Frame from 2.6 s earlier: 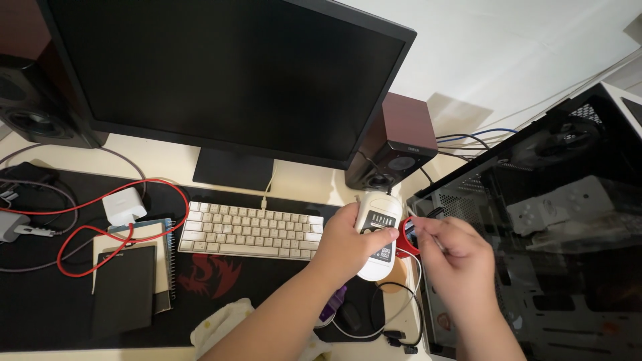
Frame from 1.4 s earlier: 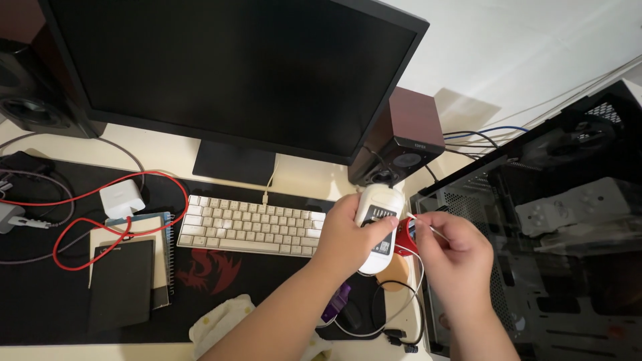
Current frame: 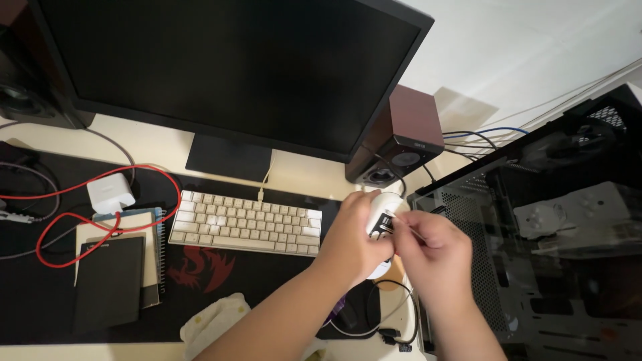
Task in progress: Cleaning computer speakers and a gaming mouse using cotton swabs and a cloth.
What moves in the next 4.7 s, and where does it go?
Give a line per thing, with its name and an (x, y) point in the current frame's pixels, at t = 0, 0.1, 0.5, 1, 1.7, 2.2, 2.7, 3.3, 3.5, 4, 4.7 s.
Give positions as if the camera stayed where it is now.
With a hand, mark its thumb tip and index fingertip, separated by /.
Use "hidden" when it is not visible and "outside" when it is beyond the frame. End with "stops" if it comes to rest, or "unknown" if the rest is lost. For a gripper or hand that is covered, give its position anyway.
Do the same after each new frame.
white gaming mouse: (381, 231) (382, 231) (384, 231) (374, 229) (378, 230) (380, 232) (378, 230) (381, 226) (381, 225) (381, 222) (342, 229)
white cotton swab with frayed tip: (412, 231) (413, 230) (413, 232) (433, 230) (425, 222) (424, 222) (422, 221) (416, 219) (414, 218) (407, 219) (417, 241)
white cotton swab: hidden hidden hidden hidden hidden hidden hidden (363, 187) (364, 185) (363, 182) (313, 185)
left hand: (398, 237)/(381, 193) (397, 239)/(381, 194) (400, 237)/(384, 194) (389, 233)/(380, 196) (392, 233)/(383, 196) (394, 237)/(384, 197) (389, 240)/(375, 190) (388, 239)/(374, 190) (387, 236)/(373, 186) (382, 234)/(372, 183) (361, 233)/(349, 193)
right hand: (398, 223)/(401, 220) (399, 222)/(402, 219) (399, 223)/(400, 221) (417, 222)/(416, 219) (416, 219)/(415, 213) (417, 217)/(415, 210) (412, 217)/(411, 209) (406, 215)/(405, 208) (405, 215)/(404, 207) (399, 216)/(399, 208) (407, 243)/(405, 238)

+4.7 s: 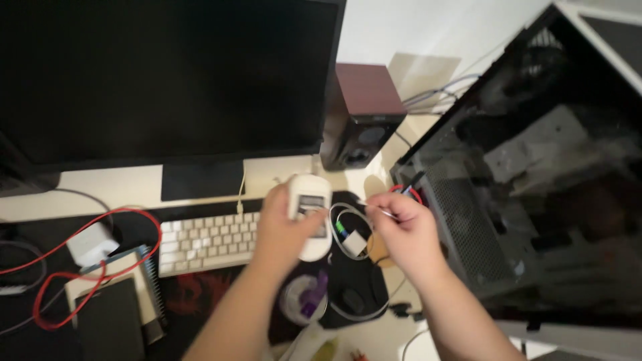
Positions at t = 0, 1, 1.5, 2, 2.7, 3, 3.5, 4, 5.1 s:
white gaming mouse: (310, 216) (262, 288) (243, 293) stops
clear spray bottle with purple nozzle: (305, 298) (305, 298) (305, 298) (305, 298) (305, 298) (296, 307) outside outside outside
white cotton swab with frayed tip: (379, 209) (308, 340) outside outside outside outside outside outside outside
white cotton swab: (279, 183) (123, 328) outside (162, 356) (187, 345) stops
left hand: (324, 215)/(304, 181) (263, 286)/(231, 259) outside outside outside outside outside outside outside
right hand: (371, 213)/(368, 209) outside/(310, 356) outside outside outside (279, 325)/(326, 276) outside outside outside

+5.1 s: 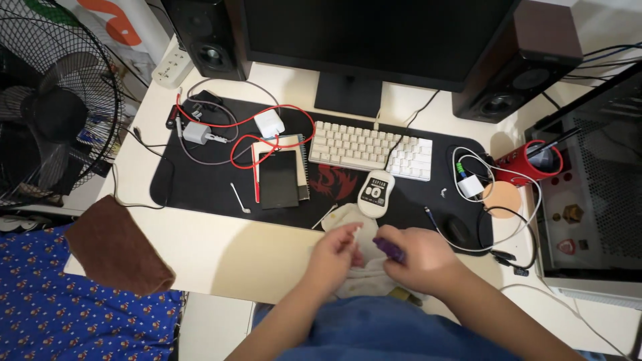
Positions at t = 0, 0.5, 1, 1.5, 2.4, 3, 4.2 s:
white gaming mouse: (375, 193) (375, 193) (375, 193) (375, 193) (380, 188) (419, 143) (468, 114)
clear spray bottle with purple nozzle: (391, 253) (390, 254) (393, 255) (444, 188) (453, 175) stops
white cotton swab: (355, 235) (361, 248) (366, 247) (387, 230) (402, 228) (534, 137) (492, 126)
left hand: (353, 246)/(359, 230) (359, 255)/(367, 239) (362, 257)/(369, 240) (389, 223)/(387, 216) (396, 202)/(357, 160) (442, 146)/(429, 132) (434, 91)/(459, 90)
right hand: (389, 264)/(381, 238) (388, 267)/(382, 243) (393, 265)/(387, 245) (443, 184)/(469, 158) (409, 235)/(402, 235) (539, 144)/(530, 135) (493, 130)/(488, 119)

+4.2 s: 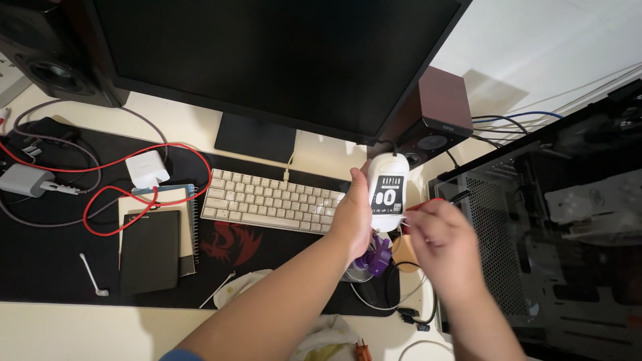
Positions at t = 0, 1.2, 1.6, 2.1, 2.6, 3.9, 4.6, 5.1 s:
white cotton swab: (409, 224) (397, 218) (405, 218) (402, 215) (419, 216) (415, 227) (416, 220) (411, 222)
left hand: (352, 169)/(379, 164) (370, 166)/(364, 163) (364, 168)/(371, 165) (357, 166)/(381, 167) (350, 166)/(384, 168) (355, 165)/(389, 169) stops
right hand: (410, 229)/(406, 217) (399, 227)/(395, 216) (406, 226)/(400, 214) (404, 224)/(401, 214) (425, 223)/(422, 215) (417, 232)/(412, 221) (424, 228)/(421, 215) (419, 232)/(414, 219)

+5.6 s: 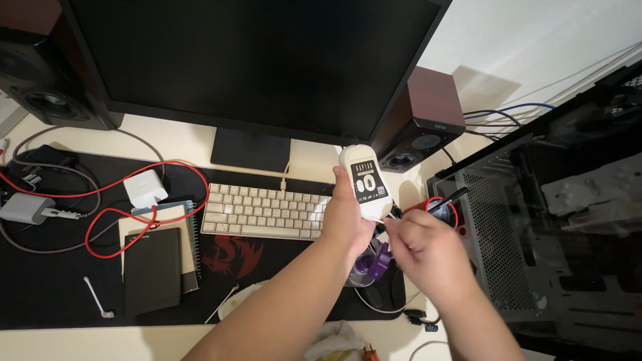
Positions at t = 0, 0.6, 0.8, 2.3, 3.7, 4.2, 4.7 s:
white gaming mouse: (366, 183) (369, 186) (374, 189) (373, 191) (375, 191) stops
white cotton swab: (386, 223) (392, 216) (389, 212) (402, 215) (391, 213) stops
left hand: (334, 170)/(366, 167) (338, 172)/(370, 170) (345, 171)/(368, 171) (345, 170)/(377, 173) (352, 169)/(372, 171) (354, 170)/(363, 169) (355, 171)/(358, 169)
right hand: (389, 234)/(388, 227) (394, 228)/(389, 218) (397, 222)/(390, 210) (413, 224)/(407, 214) (393, 216)/(392, 213) stops

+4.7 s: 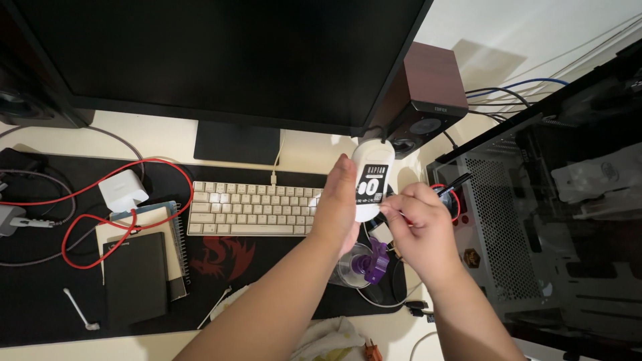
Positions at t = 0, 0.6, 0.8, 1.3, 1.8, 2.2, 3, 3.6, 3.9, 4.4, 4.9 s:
white gaming mouse: (371, 182) (368, 183) (364, 181) (364, 184) (363, 188) (368, 193) stops
white cotton swab: (384, 206) (376, 206) (372, 205) (370, 209) (406, 194) (385, 169) (391, 159) (394, 174) stops
left hand: (344, 162)/(349, 157) (338, 163)/(349, 159) (332, 164)/(347, 160) (336, 168)/(354, 162) (335, 170)/(362, 167) (344, 170)/(352, 168) (348, 168)/(365, 166) (350, 168)/(377, 172) (349, 168)/(374, 171) (353, 169)/(360, 166) (347, 168)/(366, 167)
right hand: (386, 208)/(385, 205) (373, 212)/(374, 207) (372, 211)/(371, 207) (369, 212)/(369, 208) (417, 196)/(409, 199) (385, 173)/(388, 171) (404, 170)/(397, 161) (399, 183)/(398, 176) stops

